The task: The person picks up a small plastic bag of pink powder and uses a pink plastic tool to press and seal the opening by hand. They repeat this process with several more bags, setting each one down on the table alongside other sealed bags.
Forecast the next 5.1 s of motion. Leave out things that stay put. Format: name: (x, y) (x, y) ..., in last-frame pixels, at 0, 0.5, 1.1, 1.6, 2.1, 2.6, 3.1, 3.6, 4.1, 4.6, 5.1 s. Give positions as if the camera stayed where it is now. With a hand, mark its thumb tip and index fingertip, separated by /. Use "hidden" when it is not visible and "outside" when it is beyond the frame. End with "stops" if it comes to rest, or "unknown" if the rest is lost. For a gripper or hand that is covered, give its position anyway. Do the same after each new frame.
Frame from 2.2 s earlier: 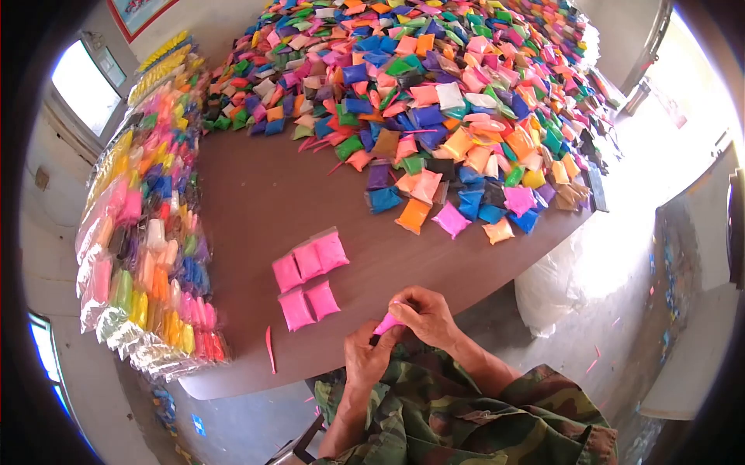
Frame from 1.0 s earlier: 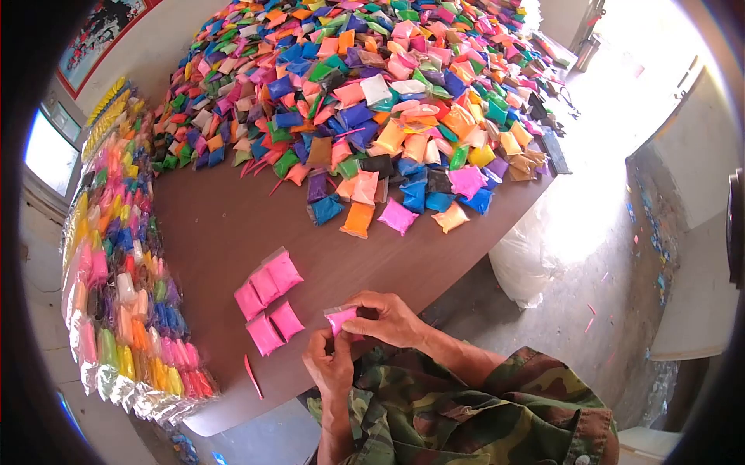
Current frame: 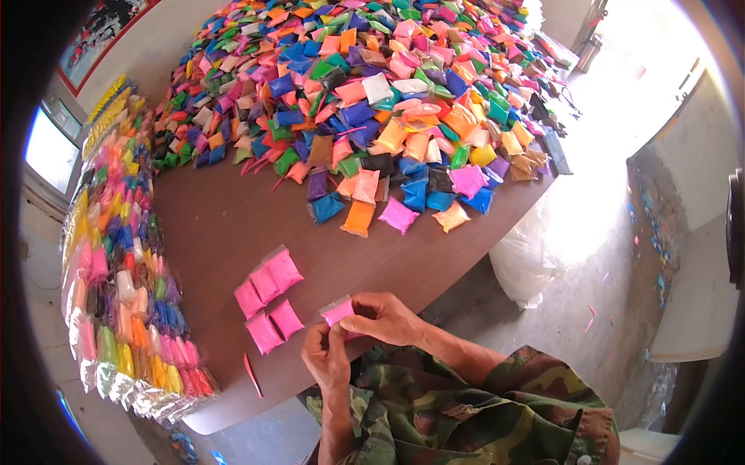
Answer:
small pink zip bag: (339, 313) (334, 334) (326, 330) (340, 334) (336, 337) (327, 333) (322, 332) (326, 329) (325, 320) (317, 323) (313, 330)
left hand: (336, 324)/(337, 326) (338, 327)/(335, 322) (331, 321)/(329, 324) (342, 324)/(334, 325) (337, 326)/(333, 327) (339, 331)/(332, 328) (340, 331)/(339, 336) (344, 329)/(343, 327) (344, 325)/(343, 322) (329, 319)/(331, 320) (322, 341)/(313, 335)
right hand: (344, 323)/(336, 313) (344, 331)/(345, 325) (347, 330)/(343, 324) (349, 333)/(353, 329) (348, 335)/(346, 328) (347, 332)/(345, 324) (346, 326)/(342, 320) (348, 314)/(345, 310) (346, 309)/(346, 304) (341, 315)/(342, 306) (338, 282)/(324, 270)

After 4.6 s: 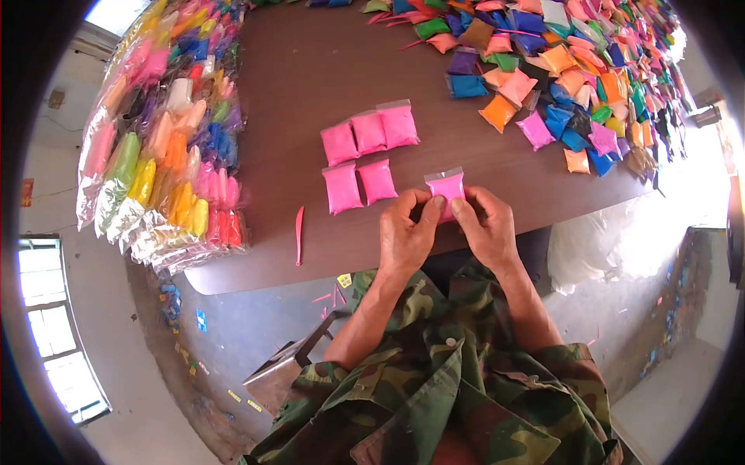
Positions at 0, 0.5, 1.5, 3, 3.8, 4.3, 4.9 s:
small pink zip bag: (447, 193) (443, 199) (443, 199) (443, 199) (460, 203) (468, 205) (469, 200)
left hand: (438, 199)/(435, 202) (413, 222)/(406, 211) (400, 225)/(394, 217) (410, 226)/(401, 217) (409, 228)/(400, 220) (321, 238)/(307, 230) (280, 237)/(278, 233)
right hand: (456, 200)/(456, 190) (471, 161)/(464, 141) (442, 148)/(438, 144) (468, 149)/(464, 145) (459, 221)/(457, 200) (489, 223)/(477, 211) (475, 222)/(472, 200)

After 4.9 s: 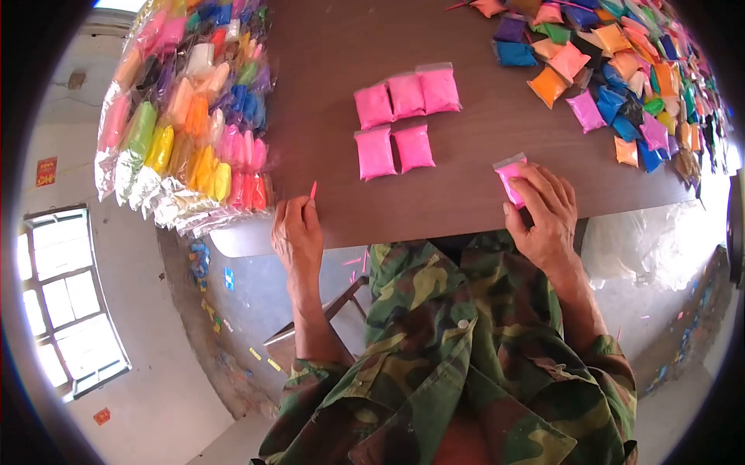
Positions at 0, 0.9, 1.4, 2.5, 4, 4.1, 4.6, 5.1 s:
small pink zip bag: (513, 179) (529, 186) (537, 186) (536, 194) (533, 198) (534, 197) (538, 199) (540, 194)
pink plastic knife tool: (312, 198) (520, 171) hidden hidden hidden (510, 167) hidden hidden
left hand: (306, 202)/(304, 197) (516, 170)/(506, 172) (524, 172)/(514, 173) (514, 167)/(504, 167) (512, 181)/(506, 181) (504, 167)/(498, 166) (529, 185)/(522, 182) (517, 186)/(509, 189)
right hand: (516, 203)/(516, 178) (526, 213)/(528, 192) (522, 211)/(530, 192) (518, 216)/(532, 195) (523, 222)/(538, 208) (524, 223)/(537, 210) (524, 223)/(538, 211) (523, 216)/(540, 206)

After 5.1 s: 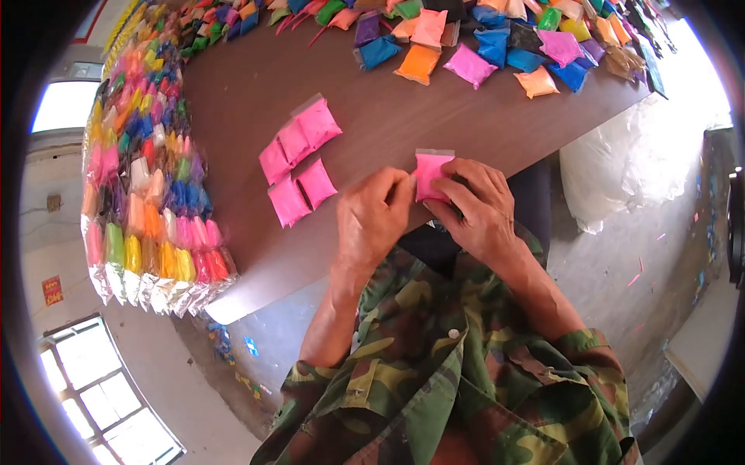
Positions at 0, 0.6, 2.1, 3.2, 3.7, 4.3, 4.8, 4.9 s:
small pink zip bag: (433, 176) (425, 179) (428, 169) (444, 171) stops
pink plastic knife tool: hidden hidden (411, 190) (417, 179) (426, 162) (436, 143) (414, 154) (410, 156)
left hand: (409, 179)/(403, 184) (400, 187)/(393, 191) (406, 196)/(400, 200) (413, 185)/(407, 187) (415, 162)/(407, 166) (433, 145)/(422, 148) (421, 164)/(415, 168) (409, 160)/(403, 165)
right hand: (435, 203)/(441, 187) (433, 195)/(436, 180) (437, 170)/(443, 159) (462, 164)/(461, 153) (462, 160)/(464, 156) (462, 162)/(465, 156) (460, 164)/(460, 147) (459, 164)/(457, 146)

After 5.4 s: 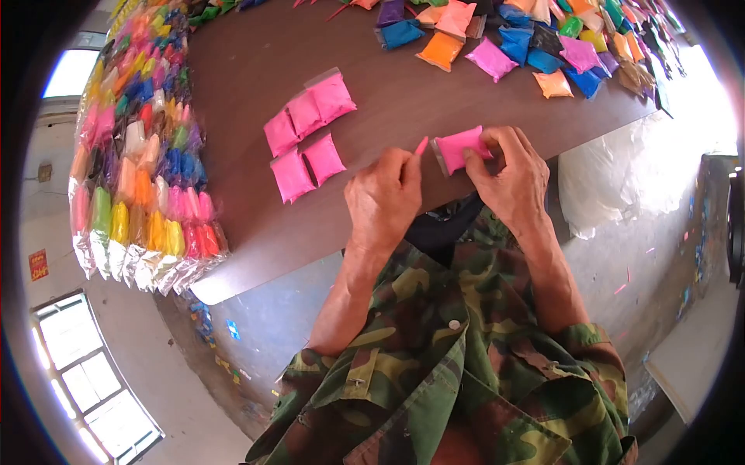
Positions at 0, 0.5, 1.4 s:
pink plastic knife tool: (418, 152) (391, 169) (343, 200)
left hand: (416, 160)/(408, 165) (428, 160)/(419, 168) (339, 206)/(335, 211)
right hand: (472, 151)/(483, 140) (468, 154)/(479, 137) (458, 179)/(466, 146)

